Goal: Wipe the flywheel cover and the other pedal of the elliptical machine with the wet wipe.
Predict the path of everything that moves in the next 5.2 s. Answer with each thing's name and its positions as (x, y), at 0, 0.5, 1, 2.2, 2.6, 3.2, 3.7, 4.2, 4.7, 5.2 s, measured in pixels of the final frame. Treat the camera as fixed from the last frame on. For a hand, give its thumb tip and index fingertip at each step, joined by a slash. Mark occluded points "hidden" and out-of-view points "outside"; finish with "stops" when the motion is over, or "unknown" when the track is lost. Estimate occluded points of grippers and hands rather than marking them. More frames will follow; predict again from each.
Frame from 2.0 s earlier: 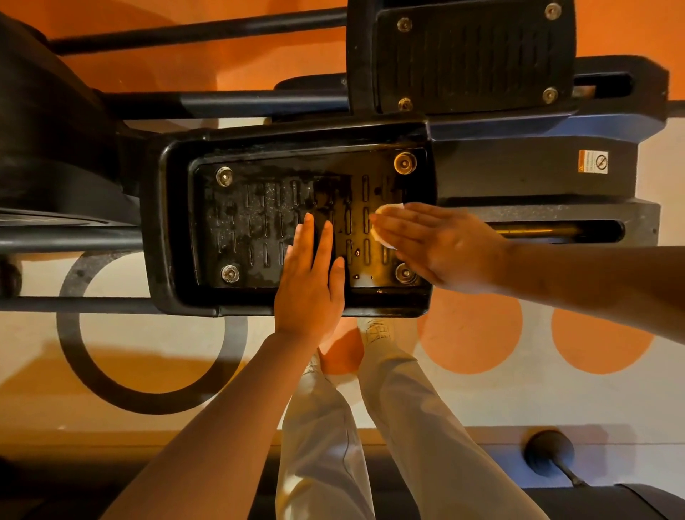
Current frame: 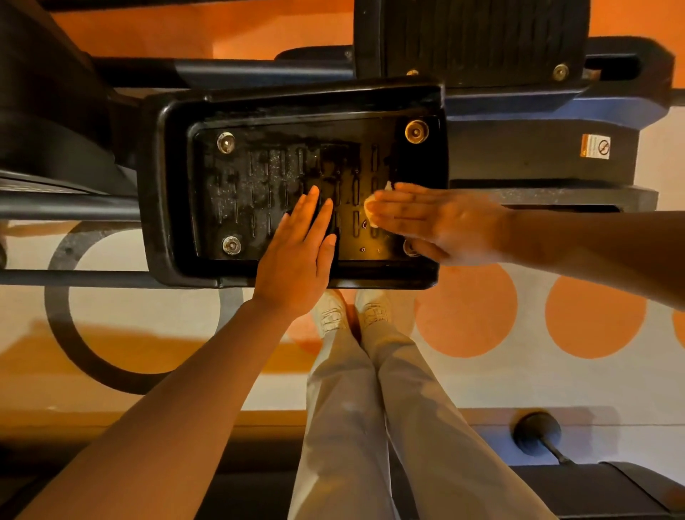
white wet wipe: (378, 205) (384, 215) (388, 164) (367, 131) (362, 131) (366, 195) (361, 225) (327, 237) (342, 229) (344, 239)
left hand: (331, 232)/(327, 199) (330, 235)/(327, 202) (329, 235)/(327, 201) (311, 238)/(310, 205) (303, 237)/(308, 205) (271, 225)/(283, 190) stops
right hand: (424, 190)/(391, 181) (427, 214)/(382, 203) (397, 223)/(377, 187) (386, 156)/(365, 116) (364, 155)/(363, 127) (336, 240)/(364, 199) (308, 255)/(359, 228) (283, 277)/(317, 240) (288, 263)/(330, 233) (340, 271)/(337, 245)

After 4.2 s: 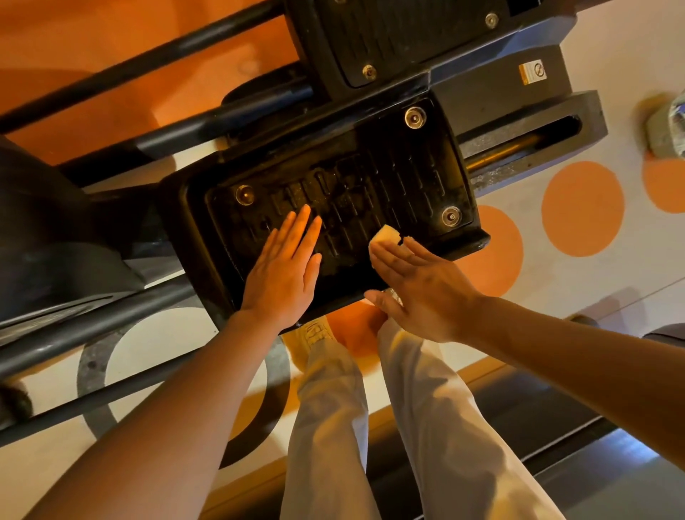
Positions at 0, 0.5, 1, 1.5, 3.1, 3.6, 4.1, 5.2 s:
white wet wipe: (385, 239) (390, 227) (391, 235) (392, 223) (358, 183) (351, 203) (344, 221) (358, 249)
left hand: (318, 253)/(315, 217) (318, 251)/(313, 214) (318, 253)/(313, 216) (340, 246)/(311, 219) (387, 269)/(344, 283) unknown
right hand: (375, 288)/(366, 247) (362, 275)/(373, 236) (404, 264)/(383, 244) (410, 221)/(382, 220) (393, 178)/(352, 187) unknown

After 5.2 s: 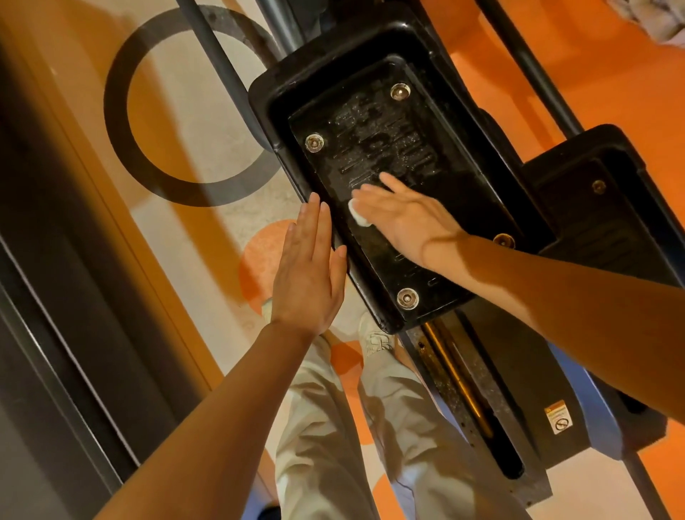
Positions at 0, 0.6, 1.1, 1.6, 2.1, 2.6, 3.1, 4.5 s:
white wet wipe: (360, 210) (437, 168) (417, 173) (417, 162) (386, 170) (383, 169) (397, 166) (376, 168)
right hand: (389, 211)/(349, 188) (408, 208)/(420, 177) (414, 201)/(408, 168) (428, 198)/(407, 155) (396, 204)/(370, 159) (383, 208)/(369, 172) (389, 195)/(384, 162) (412, 186)/(369, 157)

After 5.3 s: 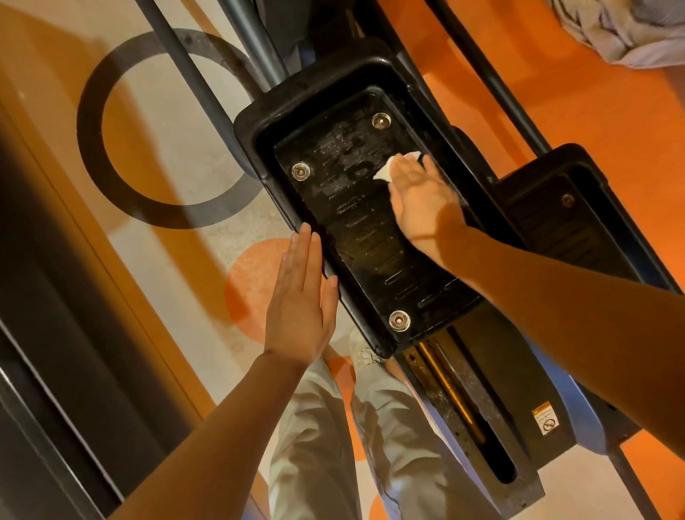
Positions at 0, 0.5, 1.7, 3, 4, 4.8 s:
white wet wipe: (397, 167) (402, 161) (386, 155) (299, 172) (381, 132) (364, 125)
right hand: (394, 181)/(396, 154) (412, 174)/(409, 143) (394, 173)/(393, 138) (316, 189)/(288, 157) (388, 147)/(396, 116) (360, 148)/(367, 113)

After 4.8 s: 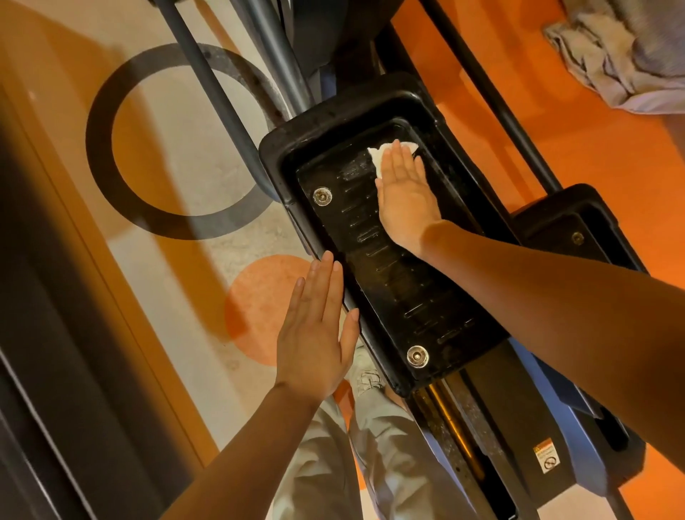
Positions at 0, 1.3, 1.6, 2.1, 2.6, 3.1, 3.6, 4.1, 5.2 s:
white wet wipe: (389, 155) (341, 182) (323, 167) (344, 153) (393, 134) (408, 164) (427, 195) (473, 274) (471, 231)
right hand: (383, 177)/(392, 144) (350, 211)/(337, 176) (319, 193)/(324, 153) (334, 183)/(343, 141) (379, 156)/(401, 121) (395, 184)/(421, 151) (411, 219)/(449, 188) (464, 303)/(487, 258) (474, 257)/(467, 214)

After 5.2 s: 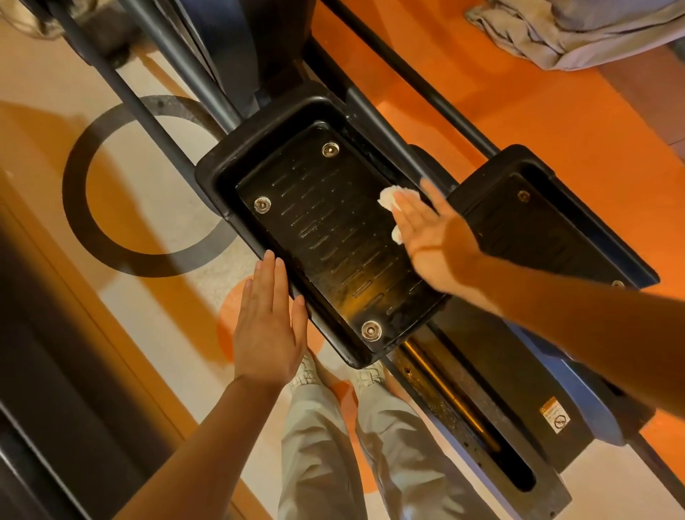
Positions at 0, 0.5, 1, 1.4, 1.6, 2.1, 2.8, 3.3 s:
white wet wipe: (398, 207) (335, 127) (409, 199) (441, 252) (457, 273) (417, 289) (419, 360) (468, 412)
left hand: (297, 296)/(278, 260) (297, 297)/(279, 262) (297, 295)/(279, 260) (298, 295)/(278, 258) (299, 294)/(279, 260) (309, 322)/(301, 280) (383, 393)/(389, 350) (414, 436)/(411, 398)
right hand: (407, 230)/(392, 193) (352, 156)/(336, 126) (452, 230)/(423, 196) (466, 281)/(452, 247) (466, 311)/(463, 278) (408, 322)/(409, 300) (412, 379)/(424, 346) (470, 426)/(469, 397)

